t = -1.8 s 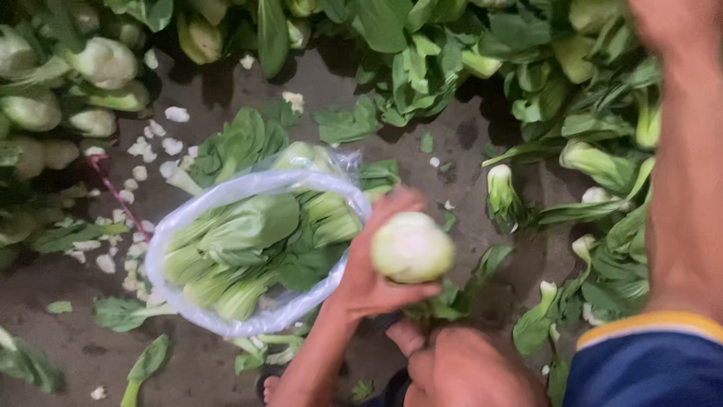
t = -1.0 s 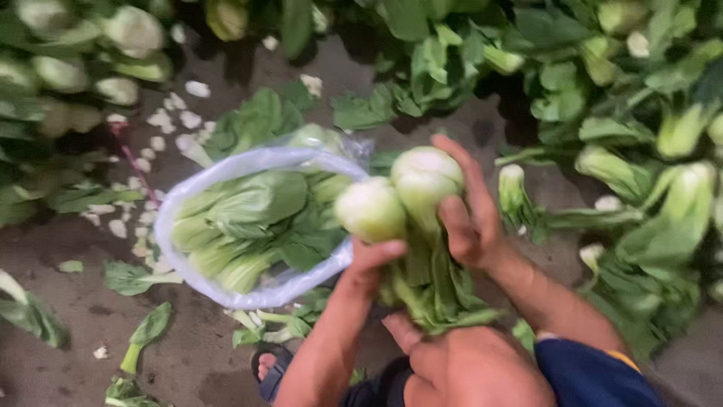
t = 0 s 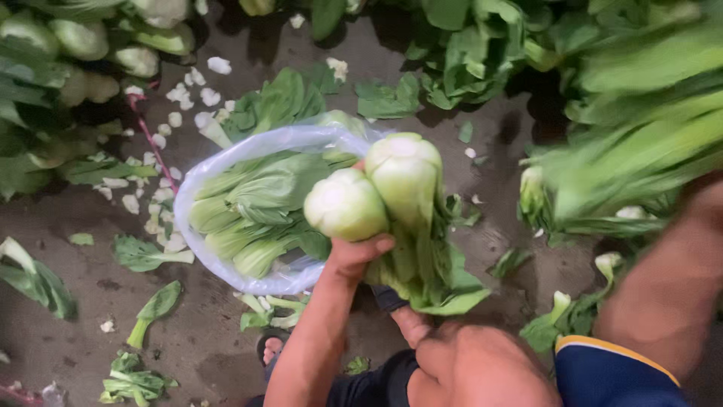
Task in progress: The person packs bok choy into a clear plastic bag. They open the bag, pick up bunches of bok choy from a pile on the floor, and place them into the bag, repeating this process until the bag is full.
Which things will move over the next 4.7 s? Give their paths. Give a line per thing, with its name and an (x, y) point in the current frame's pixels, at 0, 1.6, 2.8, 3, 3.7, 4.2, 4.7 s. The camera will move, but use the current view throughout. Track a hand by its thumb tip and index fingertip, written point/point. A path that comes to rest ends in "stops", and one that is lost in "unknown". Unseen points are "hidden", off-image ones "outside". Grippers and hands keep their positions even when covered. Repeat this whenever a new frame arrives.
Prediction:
clear plastic bag: (271, 207) (271, 207) (271, 207) (271, 207) (271, 207) (246, 197) (311, 180)
bunch of bok choy: (390, 215) (353, 271) (315, 198) (312, 202) (309, 196) (301, 195) (278, 166)
left hand: (392, 248)/(367, 173) (335, 262)/(331, 217) (300, 249)/(265, 212) (274, 256)/(242, 218) (292, 254)/(259, 201) (282, 241)/(266, 185) (283, 221)/(215, 166)

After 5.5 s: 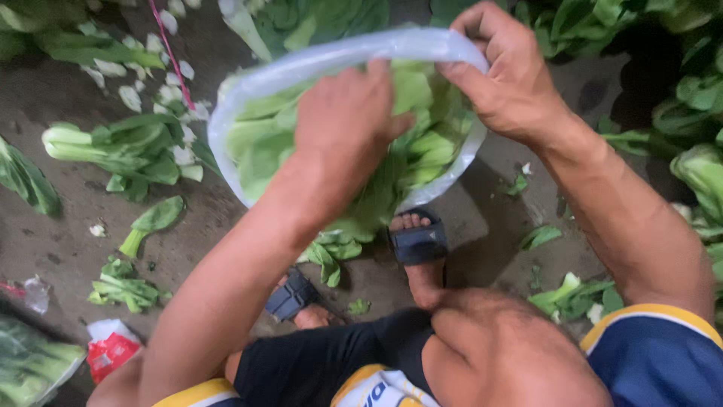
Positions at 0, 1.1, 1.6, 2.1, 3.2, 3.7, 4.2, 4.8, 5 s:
clear plastic bag: (348, 122) (357, 123) (344, 118) (345, 123) (366, 139) (335, 153) stops
bunch of bok choy: (378, 153) (368, 120) (363, 144) stops
bunch of bok choy: (119, 147) (119, 147) (119, 147) (119, 147) (163, 163) (442, 253) (435, 231) (503, 246) (503, 249)
small bok choy: (592, 189) (592, 189) (592, 189) (592, 189) (592, 189) (602, 203) hidden hidden hidden
left hand: (417, 136)/(376, 73) (464, 107)/(471, 34) (424, 174)/(433, 167) (437, 170)/(442, 160) (201, 188)/(166, 129) (454, 282)/(462, 252) (469, 264)/(469, 230) (545, 297)/(558, 238) (535, 293)/(536, 243)
right hand: (445, 61)/(453, 46) (468, 48)/(475, 49) (473, 146)/(465, 144) (455, 154)/(453, 152) (486, 260)/(505, 215) (581, 188)/(602, 173) unknown

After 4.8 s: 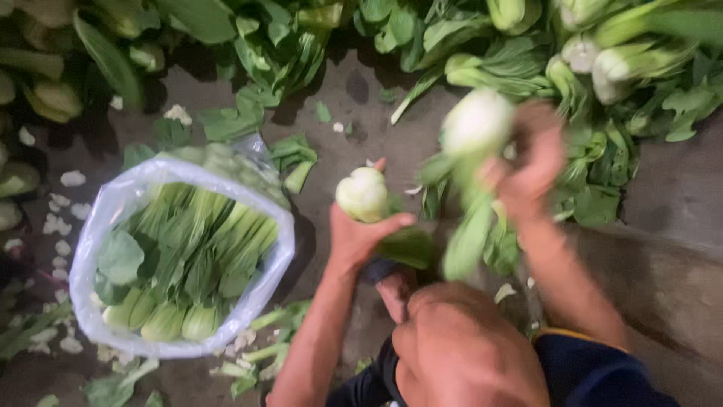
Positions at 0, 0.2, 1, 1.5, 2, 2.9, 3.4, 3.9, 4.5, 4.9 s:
clear plastic bag: (183, 254) (183, 254) (183, 254) (183, 254) (183, 254) (183, 254) (183, 254) (159, 232) (129, 252) (99, 262)
bunch of bok choy: (375, 209) (385, 211) (343, 244) (334, 225) (339, 250) (287, 217) (223, 232) (147, 168) (118, 287) (125, 281)
left hand: (408, 219)/(382, 172) (406, 222)/(381, 188) (342, 246)/(344, 205) (351, 233)/(321, 194) (328, 267)/(321, 219) (308, 252)/(257, 208) (225, 271)/(185, 247) (158, 312)/(158, 311) (50, 309)/(65, 303) outside
right hand: (485, 162)/(517, 122) (434, 167)/(440, 134) unknown

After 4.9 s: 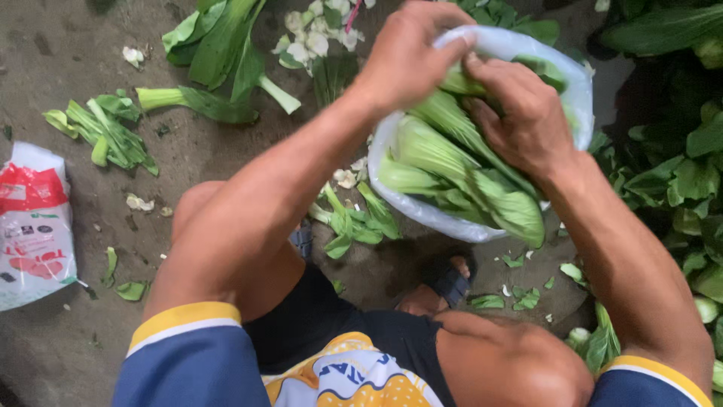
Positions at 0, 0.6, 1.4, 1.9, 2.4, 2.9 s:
clear plastic bag: (480, 133) (482, 131) (472, 149) (481, 169) (486, 180) (475, 190)
bunch of bok choy: (458, 158) (453, 166) (472, 180) (472, 180) (472, 180) (462, 185)
left hand: (474, 36)/(476, 27) (476, 44)/(470, 18) (381, 181)/(371, 163) (378, 187)/(361, 153) (366, 196)/(365, 185) (374, 207)/(370, 194)
right hand: (461, 100)/(470, 69) (420, 114)/(429, 73) (584, 170)/(611, 153) (574, 210)/(594, 206) (488, 231)/(485, 215) (392, 220)/(397, 187)

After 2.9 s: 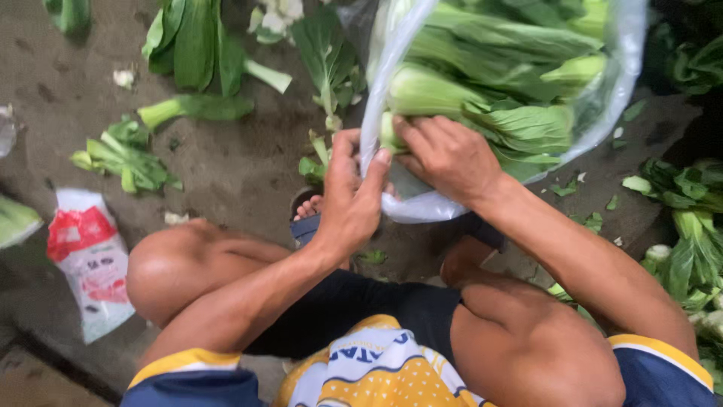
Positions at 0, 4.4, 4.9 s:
clear plastic bag: (497, 102) (614, 136) (614, 136)
bunch of bok choy: (480, 102) (525, 122) (525, 122)
bunch of bok choy: hidden (537, 231) (577, 226)
left hand: (384, 151)/(377, 139) (559, 244)/(557, 211) (586, 247)/(598, 205)
right hand: (410, 163)/(406, 124) outside outside

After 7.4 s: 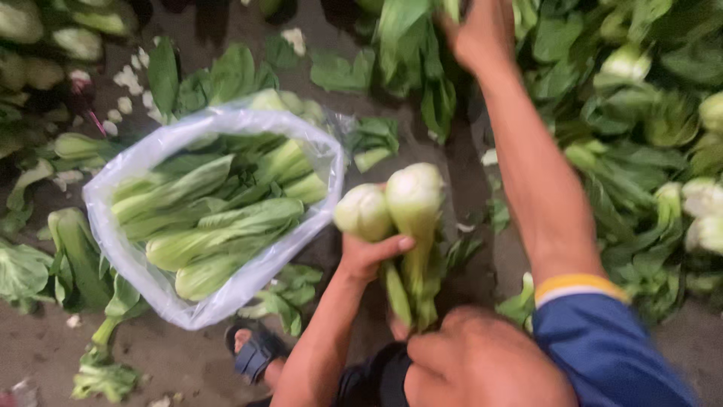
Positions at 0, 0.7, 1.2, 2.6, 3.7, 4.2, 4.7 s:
clear plastic bag: (215, 213) (215, 213) (215, 213) (215, 213) (240, 193) (236, 189) (247, 196)
bunch of bok choy: (401, 226) (404, 214) (361, 245) (185, 276) (270, 182) (257, 188) (249, 189)
left hand: (408, 243)/(392, 188) (404, 237)/(377, 185) (345, 261)/(349, 200) (187, 310)/(201, 272) (268, 141)/(261, 124) (312, 140)/(268, 94) (332, 219)/(336, 207)

